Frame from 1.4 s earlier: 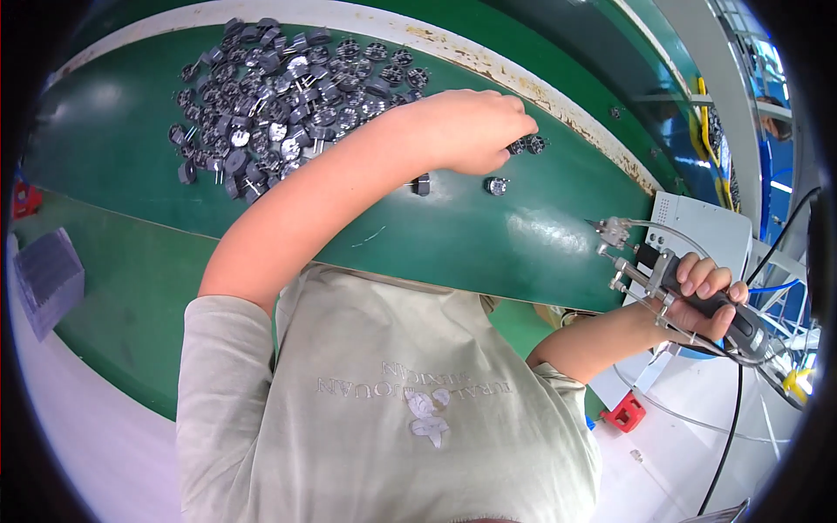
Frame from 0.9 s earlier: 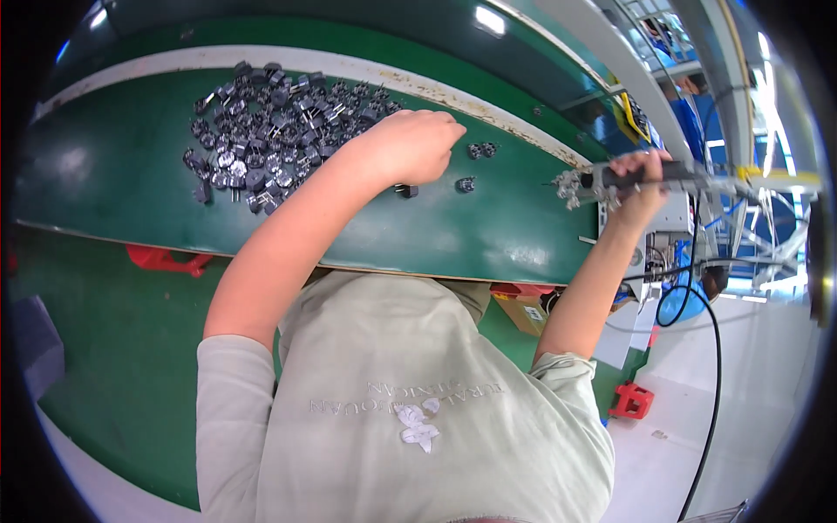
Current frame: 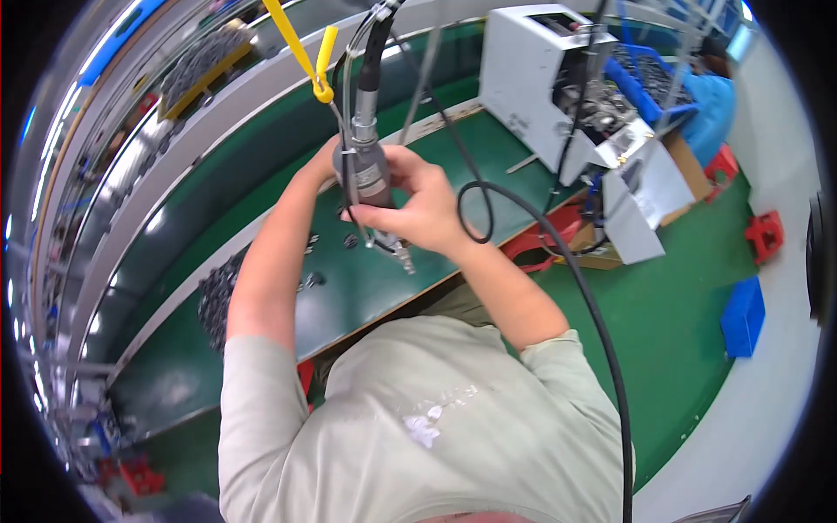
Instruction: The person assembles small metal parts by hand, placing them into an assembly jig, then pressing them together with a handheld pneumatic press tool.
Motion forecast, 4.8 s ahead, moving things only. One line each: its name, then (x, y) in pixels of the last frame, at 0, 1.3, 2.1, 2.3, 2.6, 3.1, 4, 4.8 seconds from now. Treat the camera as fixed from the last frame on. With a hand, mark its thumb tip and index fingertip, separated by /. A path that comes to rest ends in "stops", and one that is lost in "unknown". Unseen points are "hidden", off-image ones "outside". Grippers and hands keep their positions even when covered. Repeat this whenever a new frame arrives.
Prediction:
gray handheld pneumatic driver tool: (369, 190) (338, 176) stops
thin flat metal strip: (522, 165) (522, 165) (522, 165) (522, 165) (522, 165) (522, 165) (522, 165) (489, 165)
left hand: (372, 160)/(373, 156) (343, 214)/(341, 205) (274, 198)/(290, 201) (265, 208)/(291, 207) (343, 165)/(340, 159) (380, 140)/(380, 115) (270, 265)/(267, 263) (263, 316)/(262, 316)
right hand: (356, 214)/(359, 166) (382, 183)/(373, 168) (635, 96)/(634, 100) (641, 102)/(639, 103) (638, 93)/(637, 96) (681, 149)/(681, 146) (478, 229)/(491, 206) (495, 172)/(491, 180)

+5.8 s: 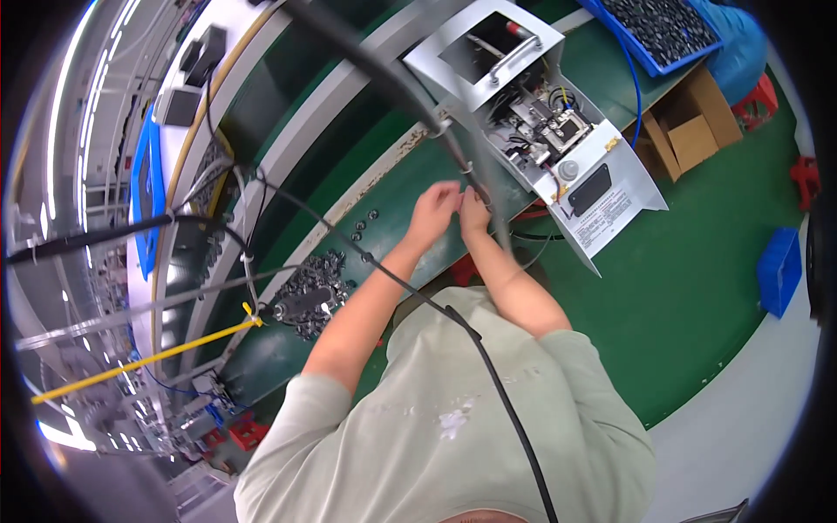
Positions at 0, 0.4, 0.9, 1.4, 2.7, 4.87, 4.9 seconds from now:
left hand: (457, 193)/(458, 188) (472, 155)/(473, 146) (485, 147)/(488, 140) (491, 150)/(502, 144) (494, 160)/(496, 154) (421, 307)/(414, 297) (413, 311)/(404, 302)
right hand: (468, 184)/(469, 179) (474, 203)/(488, 190) (497, 179)/(514, 172) (499, 177)/(514, 171) (500, 177)/(509, 171) (383, 267)/(378, 257) (375, 277)/(368, 266)

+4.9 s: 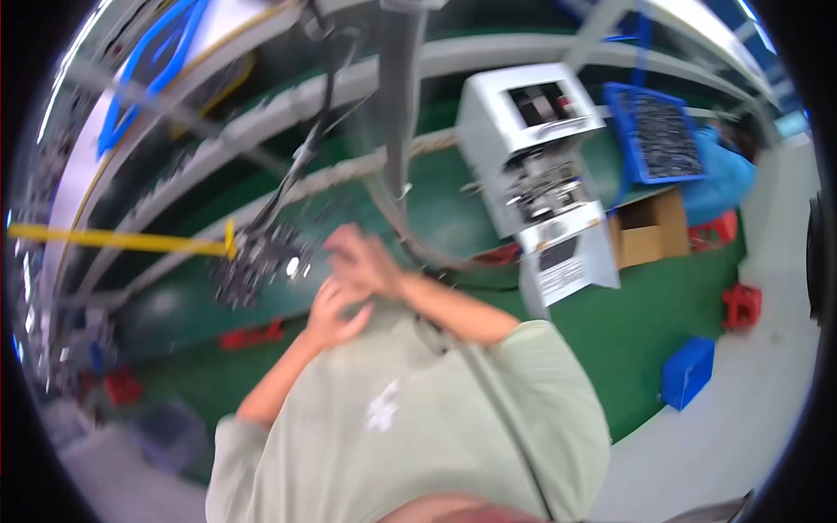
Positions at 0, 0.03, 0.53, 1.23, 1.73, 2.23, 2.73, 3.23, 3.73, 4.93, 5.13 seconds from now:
gray handheld pneumatic driver tool: (271, 248) (271, 248) (271, 248) (279, 255) (324, 218) (350, 208) (347, 206) (360, 200) (352, 199) (295, 271) (304, 246)
left hand: (379, 308)/(378, 296) (370, 310)/(367, 297) (422, 353)/(414, 352) (283, 278)/(278, 266) (302, 260)/(294, 234) (298, 243)/(296, 225) (290, 251)/(287, 234) (301, 250)/(295, 229) (295, 250)/(290, 230) (302, 303)/(270, 232) (297, 304)/(242, 275)
right hand: (348, 255)/(347, 243) (335, 262)/(332, 249) (360, 285)/(352, 272) (280, 250)/(287, 233) (296, 232)/(295, 213) (312, 216)/(307, 200) (311, 215)/(306, 203) (317, 205)/(311, 195) (309, 211)/(305, 197) (480, 181)/(472, 176) (485, 184)/(474, 179)

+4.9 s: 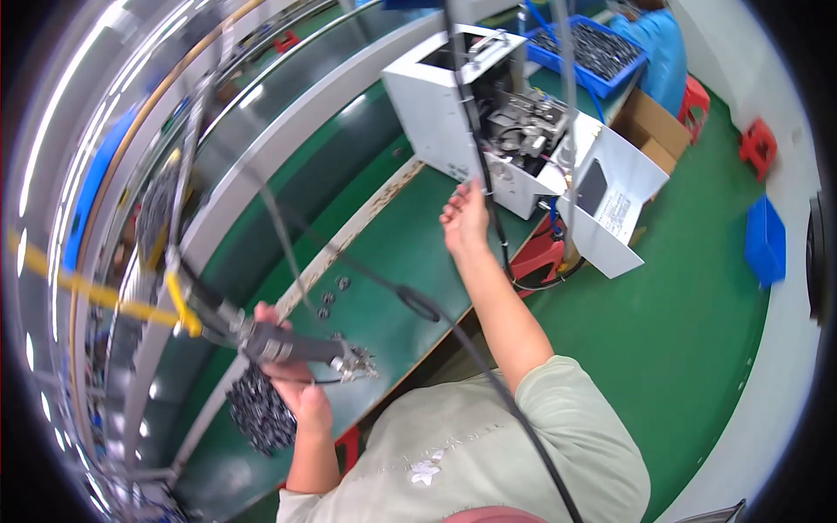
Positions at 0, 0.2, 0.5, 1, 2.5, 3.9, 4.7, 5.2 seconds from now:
gray handheld pneumatic driver tool: (288, 345) (287, 306) (287, 306) (287, 306) (287, 306) (287, 306) (287, 306) hidden
thin flat metal strip: hidden hidden hidden hidden hidden hidden (623, 139) (555, 103)
left hand: (316, 388)/(253, 320) (304, 388)/(212, 359) (440, 335)/(441, 326) (284, 66)/(297, 113) (528, 122)/(529, 106) (520, 127)/(531, 110) (518, 116)/(524, 110) (523, 114)/(525, 111)
right hand: (469, 185)/(459, 187) (476, 186)/(463, 190) (470, 194)/(465, 195) (542, 363)/(536, 371) (634, 241)/(631, 240) (635, 240)/(630, 234) (631, 141)/(628, 137) (568, 111)/(565, 106)

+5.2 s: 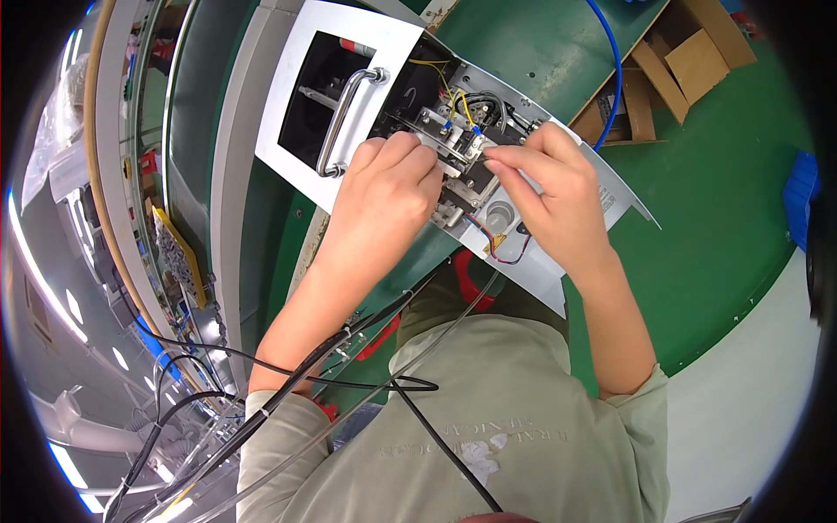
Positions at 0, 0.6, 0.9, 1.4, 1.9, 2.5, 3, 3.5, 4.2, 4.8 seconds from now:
thin flat metal strip: (481, 152) (520, 163) (544, 183) (518, 174) (524, 180) (523, 185) (432, 132) (396, 123) hidden hidden
left hand: (424, 189)/(429, 178) (435, 203)/(435, 190) (441, 204)/(436, 200) (425, 208)/(431, 185) (422, 199)/(432, 177) (423, 190)/(431, 176) (427, 191)/(431, 180) stops
right hand: (500, 168)/(499, 156) (531, 176)/(531, 160) (558, 191)/(557, 177) (533, 185)/(533, 165) (534, 190)/(538, 175) (533, 192)/(536, 183) (460, 136)/(453, 126) (419, 123)/(431, 118) (400, 114)/(404, 113) (421, 125)/(427, 124)

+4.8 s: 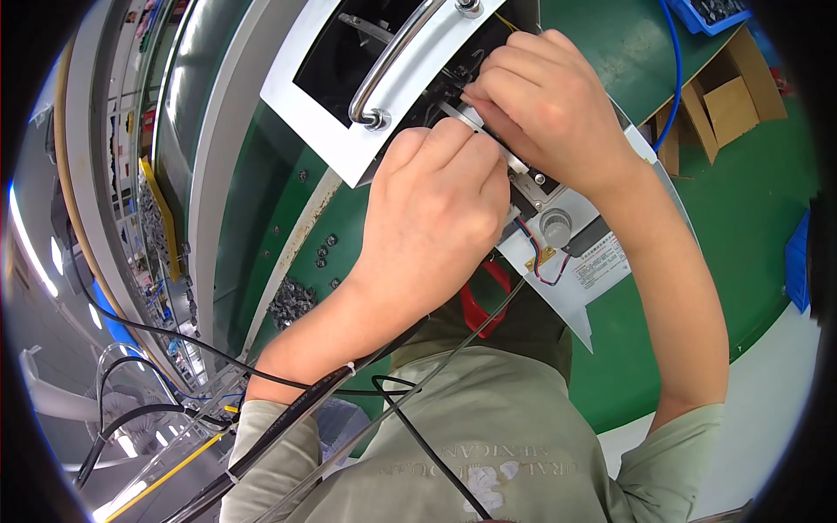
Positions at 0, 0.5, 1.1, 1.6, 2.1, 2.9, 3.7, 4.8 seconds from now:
thin flat metal strip: hidden (582, 140) (642, 210) (660, 287) (506, 379) (391, 370) (389, 389) (446, 380)
left hand: (479, 184)/(488, 172) (482, 181)/(495, 165) (502, 148)/(511, 138) (466, 182)/(508, 157) (333, 366)/(334, 355) (368, 383)/(380, 363) (333, 336)/(342, 330) (339, 97)/(348, 74)
right hand: (491, 96)/(500, 96) (601, 156)/(617, 157) (649, 229)/(663, 231) (673, 305)/(678, 298) (520, 385)/(521, 378) (403, 377)/(404, 372) (404, 395)/(406, 387) (460, 381)/(462, 373)

